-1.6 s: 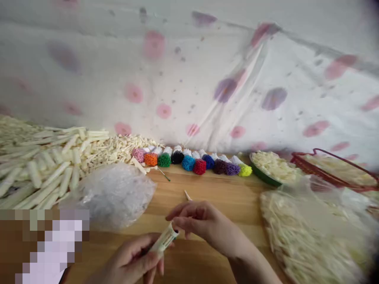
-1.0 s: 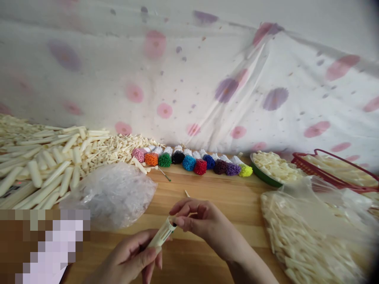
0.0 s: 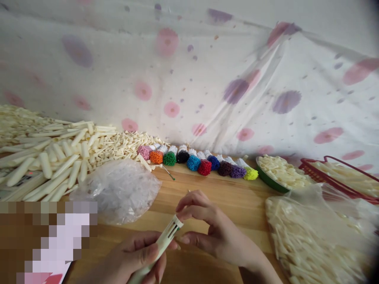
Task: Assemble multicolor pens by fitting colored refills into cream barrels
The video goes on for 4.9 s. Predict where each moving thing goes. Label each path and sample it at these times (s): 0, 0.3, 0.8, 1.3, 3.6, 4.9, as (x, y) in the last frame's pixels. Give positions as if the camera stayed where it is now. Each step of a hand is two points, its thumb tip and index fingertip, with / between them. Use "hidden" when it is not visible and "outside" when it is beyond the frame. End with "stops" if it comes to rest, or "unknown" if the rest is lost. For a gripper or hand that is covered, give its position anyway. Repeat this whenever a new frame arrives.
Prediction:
cream multicolor pen barrel: (158, 249) (160, 251) (163, 253) (165, 255) (165, 253) (149, 235)
left hand: (164, 245)/(172, 254) (165, 248)/(174, 254) (168, 250)/(178, 258) (164, 256)/(179, 262) (165, 247)/(175, 248) (156, 223)/(165, 230)
right hand: (181, 242)/(175, 226) (180, 239)/(178, 232) (180, 246)/(178, 239) (188, 248)/(180, 245) (188, 233)/(181, 245) (204, 195)/(197, 193)

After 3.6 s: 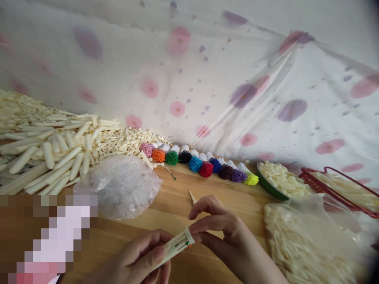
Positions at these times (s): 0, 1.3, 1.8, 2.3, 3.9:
cream multicolor pen barrel: (167, 252) (152, 233) (146, 214) (145, 214) (139, 216)
left hand: (166, 245)/(176, 247) (160, 221)/(168, 229) (150, 207)/(154, 200) (151, 203)/(152, 201) (141, 203)/(150, 203)
right hand: (191, 233)/(184, 244) (208, 196)/(200, 194) (198, 152)/(199, 155) (195, 154)/(196, 153) (189, 162)/(187, 170)

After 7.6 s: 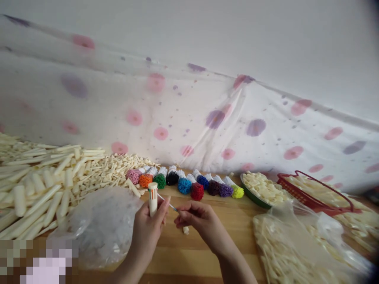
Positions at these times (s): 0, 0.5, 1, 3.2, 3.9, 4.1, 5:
cream multicolor pen barrel: (153, 202) (146, 213) (149, 215) (164, 229) (165, 230) (166, 229) (171, 234)
light blue tipped refill: (168, 204) (162, 212) (161, 214) hidden (188, 234) (187, 233) hidden
left hand: (172, 198)/(164, 206) (167, 209)/(158, 223) (168, 211)/(162, 222) (161, 226)/(171, 222) (161, 229)/(170, 223) (163, 229)/(171, 224) (172, 236)/(176, 242)
right hand: (181, 211)/(179, 213) (177, 214)/(174, 224) (181, 206)/(171, 225) unknown

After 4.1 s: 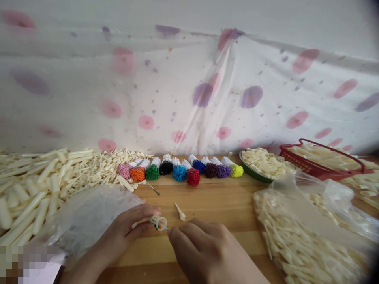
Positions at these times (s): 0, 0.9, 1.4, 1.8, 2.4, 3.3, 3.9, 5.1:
cream multicolor pen barrel: (154, 222) (154, 228) (152, 239) (150, 238) (159, 229) (151, 213) (155, 212) (145, 236)
left hand: (151, 223)/(160, 216) (157, 230)/(164, 235) (161, 225)/(166, 235) (160, 226)/(166, 234) (159, 231)/(161, 222) (146, 214)/(151, 207) (142, 214)/(153, 206) (156, 221)/(159, 229)
right hand: (180, 234)/(175, 255) (166, 208)/(177, 216) (167, 201)/(177, 218) (170, 207)/(169, 217) (184, 240)/(170, 242) (178, 213)/(168, 213) (175, 209)/(169, 214) (173, 223)/(168, 215)

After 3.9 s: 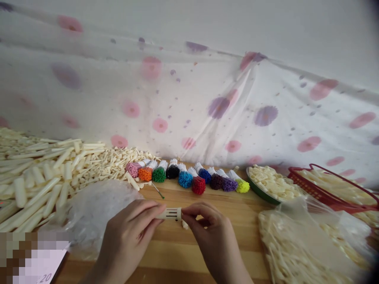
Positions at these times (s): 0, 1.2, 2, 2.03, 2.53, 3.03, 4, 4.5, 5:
cream multicolor pen barrel: (166, 214) (156, 236) (160, 241) (160, 241) (160, 239) (150, 225) (148, 230) (152, 226) (153, 228)
left hand: (153, 214)/(165, 208) (168, 223)/(170, 232) (171, 225)/(172, 235) (172, 225)/(173, 234) (175, 226)/(175, 233) (165, 217)/(162, 208) (159, 211)/(165, 202) (162, 211)/(162, 202) (164, 214)/(164, 203)
right hand: (185, 214)/(180, 218) (185, 228)/(180, 219) (184, 231)/(181, 228) (184, 231)/(181, 228) (194, 224)/(191, 214) (204, 194)/(208, 202) (197, 194)/(201, 201) unknown

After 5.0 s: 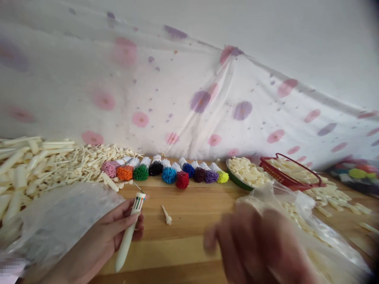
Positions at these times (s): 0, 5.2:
cream multicolor pen barrel: (130, 231) (154, 233)
left hand: (142, 214)/(144, 203) (155, 245)/(167, 233)

